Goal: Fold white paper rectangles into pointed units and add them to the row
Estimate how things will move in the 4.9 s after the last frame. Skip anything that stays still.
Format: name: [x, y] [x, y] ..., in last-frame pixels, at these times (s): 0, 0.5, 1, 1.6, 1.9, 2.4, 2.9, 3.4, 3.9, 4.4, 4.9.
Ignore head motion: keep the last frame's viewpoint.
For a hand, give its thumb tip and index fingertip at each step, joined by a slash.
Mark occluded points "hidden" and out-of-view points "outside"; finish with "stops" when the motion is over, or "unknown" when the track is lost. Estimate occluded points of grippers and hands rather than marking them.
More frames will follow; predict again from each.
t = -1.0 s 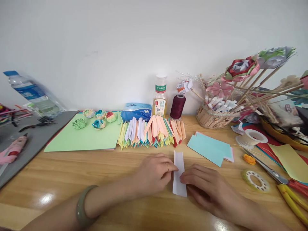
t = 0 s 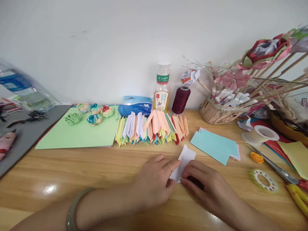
white paper rectangle: [182, 163] [184, 163] [184, 164] [184, 164] [184, 171] [193, 193] [192, 194] [192, 195] [192, 196] [192, 195] [187, 186]
left hand: [171, 179]/[182, 162] [171, 178]/[175, 182] [173, 183]/[170, 189] [174, 182]/[171, 187] [168, 174]/[169, 173] [174, 173]/[175, 168] [176, 173]/[176, 173] [177, 173]/[173, 174] [176, 173]/[179, 170] [176, 174]/[178, 172] [174, 169]/[178, 166]
right hand: [185, 176]/[184, 183] [183, 175]/[183, 181] [182, 174]/[183, 180] [184, 173]/[183, 177] [190, 191]/[176, 184] [186, 173]/[184, 178] [188, 170]/[182, 168] [193, 180]/[182, 175] [192, 179]/[181, 176] [197, 180]/[185, 178] [201, 190]/[200, 200]

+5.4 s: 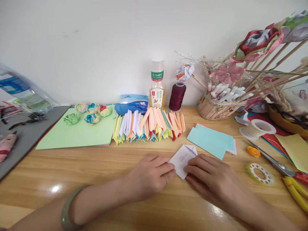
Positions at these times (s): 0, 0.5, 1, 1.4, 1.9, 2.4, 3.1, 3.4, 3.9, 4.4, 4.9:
white paper rectangle: [183, 160] [182, 159] [183, 158] [184, 158] [181, 168] [190, 181] [190, 184] [189, 184] [189, 185] [188, 183] [181, 163]
left hand: [173, 173]/[174, 173] [171, 173]/[171, 175] [175, 175]/[175, 175] [175, 173]/[171, 174] [173, 174]/[172, 173] [169, 171]/[177, 169] [171, 170]/[178, 167] [170, 169]/[180, 166] [171, 169]/[178, 167] [168, 168]/[175, 167] [171, 171]/[168, 168]
right hand: [189, 174]/[186, 176] [186, 167]/[189, 175] [186, 168]/[190, 176] [191, 174]/[183, 174] [185, 186]/[178, 187] [187, 160]/[185, 162] [191, 171]/[184, 171] [192, 172]/[184, 173] [191, 172]/[182, 170] [201, 165]/[198, 172] [198, 165]/[189, 159]

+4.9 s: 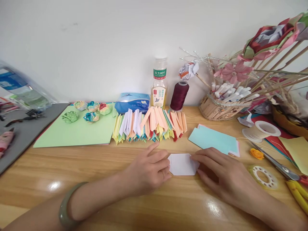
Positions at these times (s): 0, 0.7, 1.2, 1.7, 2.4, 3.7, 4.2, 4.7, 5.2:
left hand: [173, 172]/[169, 169] [169, 164]/[169, 169] [173, 167]/[171, 169] [172, 164]/[172, 169] [171, 163]/[171, 168] [171, 163]/[170, 168] [174, 164]/[175, 164] [177, 171]/[177, 170] [174, 170]/[174, 170]
right hand: [200, 167]/[190, 161] [198, 168]/[195, 171] [192, 164]/[193, 170] [192, 166]/[196, 172] [193, 163]/[196, 169] [191, 162]/[195, 168] [194, 165]/[187, 167] [207, 172]/[191, 172] [210, 173]/[195, 175]

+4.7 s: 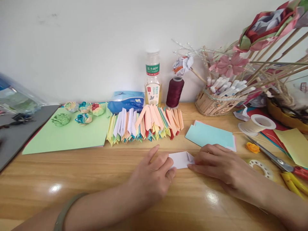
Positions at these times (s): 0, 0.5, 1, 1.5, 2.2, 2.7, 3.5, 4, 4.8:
white paper rectangle: [180, 160] [180, 160] [181, 161] [176, 174] [176, 161] [176, 159] [175, 159] [174, 158] [182, 159]
left hand: [174, 170]/[175, 169] [171, 169]/[171, 169] [169, 170]/[167, 171] [169, 169]/[170, 155] [168, 164]/[166, 166] [164, 159]/[166, 163] [164, 159]/[164, 162] [160, 154]/[159, 155] [170, 178]/[177, 167]
right hand: [205, 169]/[189, 170] [208, 170]/[193, 173] [211, 168]/[194, 172] [203, 199]/[181, 208] [191, 167]/[183, 159] [190, 165]/[186, 163] [187, 157]/[189, 163] [186, 156]/[188, 162] [192, 179]/[181, 171]

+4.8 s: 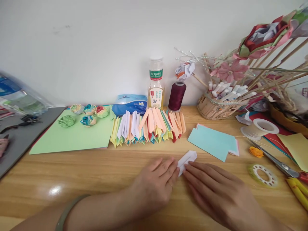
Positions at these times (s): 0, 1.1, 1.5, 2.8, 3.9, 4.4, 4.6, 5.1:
white paper rectangle: [184, 162] [185, 160] [184, 162] [179, 171] [178, 168] [180, 170] [177, 173] [181, 178]
left hand: [173, 181]/[179, 170] [173, 180]/[180, 170] [173, 181]/[180, 171] [176, 175]/[173, 173] [163, 163]/[163, 165] [173, 170]/[173, 172] [177, 174]/[174, 178] [185, 179]/[183, 178]
right hand: [195, 182]/[183, 174] [191, 190]/[176, 170] [198, 180]/[188, 158] [187, 184]/[181, 165] [190, 163]/[188, 167] [190, 169]/[188, 173] [190, 177]/[184, 182] [194, 179]/[182, 182]

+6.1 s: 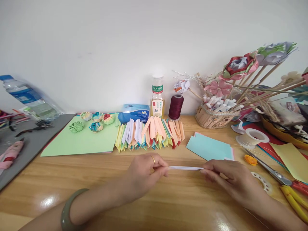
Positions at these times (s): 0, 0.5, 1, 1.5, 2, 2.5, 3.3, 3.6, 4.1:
white paper rectangle: [185, 168] [184, 168] [131, 126] hidden hidden hidden hidden hidden hidden
light blue paper rectangle: [205, 150] [205, 150] [205, 150] [205, 148] [200, 161] [182, 172] [181, 173] [178, 172] [178, 172]
left hand: [163, 163]/[165, 172] [170, 165]/[170, 170] [141, 129]/[134, 133] [139, 132]/[140, 134] [176, 183]/[179, 177] [170, 179]/[173, 178] [167, 173]/[166, 182] [164, 173]/[164, 175] [162, 174]/[164, 175]
right hand: [204, 168]/[205, 176] [201, 171]/[202, 177] [207, 162]/[205, 168] [206, 157]/[207, 146] [204, 160]/[197, 150] [192, 186]/[185, 162] [193, 177]/[191, 174] [192, 172]/[189, 166] [193, 170]/[191, 165]

